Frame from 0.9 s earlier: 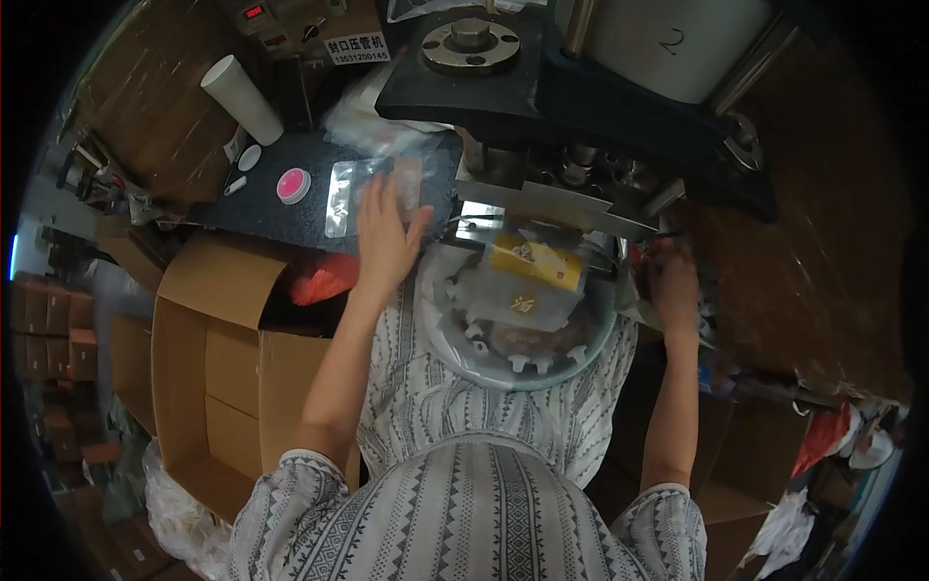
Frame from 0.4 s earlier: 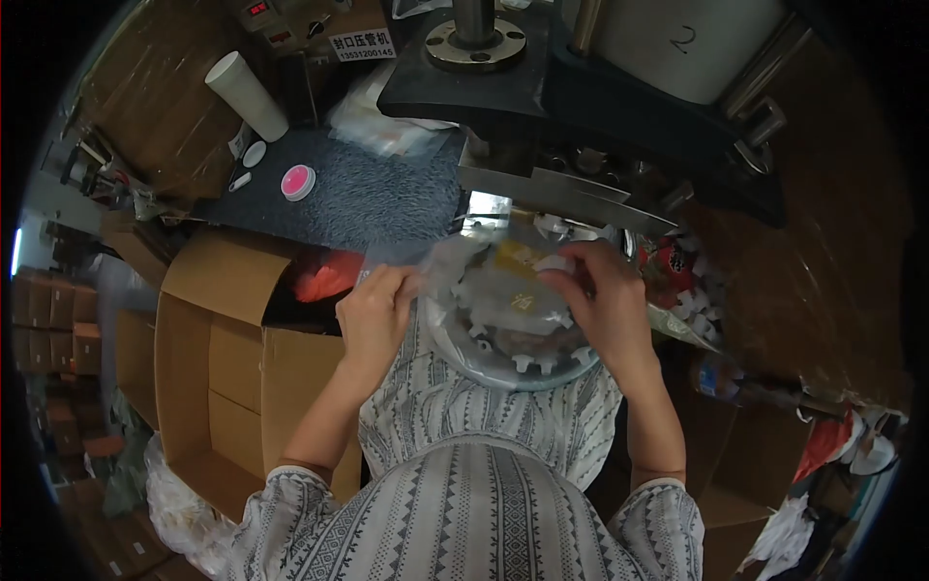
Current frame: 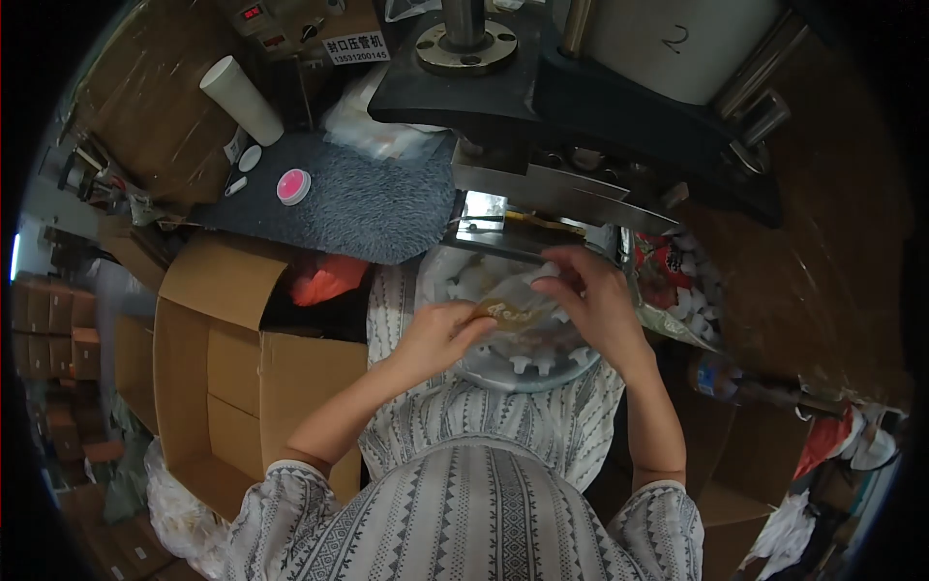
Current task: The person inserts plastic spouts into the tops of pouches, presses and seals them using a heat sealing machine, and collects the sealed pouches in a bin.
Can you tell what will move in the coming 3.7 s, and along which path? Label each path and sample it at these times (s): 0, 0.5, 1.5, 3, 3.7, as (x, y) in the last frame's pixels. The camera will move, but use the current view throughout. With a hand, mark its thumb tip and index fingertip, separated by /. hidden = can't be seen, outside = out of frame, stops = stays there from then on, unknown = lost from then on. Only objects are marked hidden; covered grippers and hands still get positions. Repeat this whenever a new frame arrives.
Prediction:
clear pouch with yellow lemon print: (504, 305) (528, 297) hidden hidden hidden
clear plastic bag of sealed pouches: (517, 337) (517, 337) (532, 329) (533, 358) (570, 346)
left hand: (485, 323)/(486, 317) (528, 268)/(528, 281) (424, 290)/(411, 282) (292, 292)/(290, 271) (516, 358)/(505, 319)
right hand: (537, 288)/(550, 257) (570, 344)/(570, 336) (601, 339)/(629, 333) (627, 340)/(625, 333) (508, 400)/(512, 390)

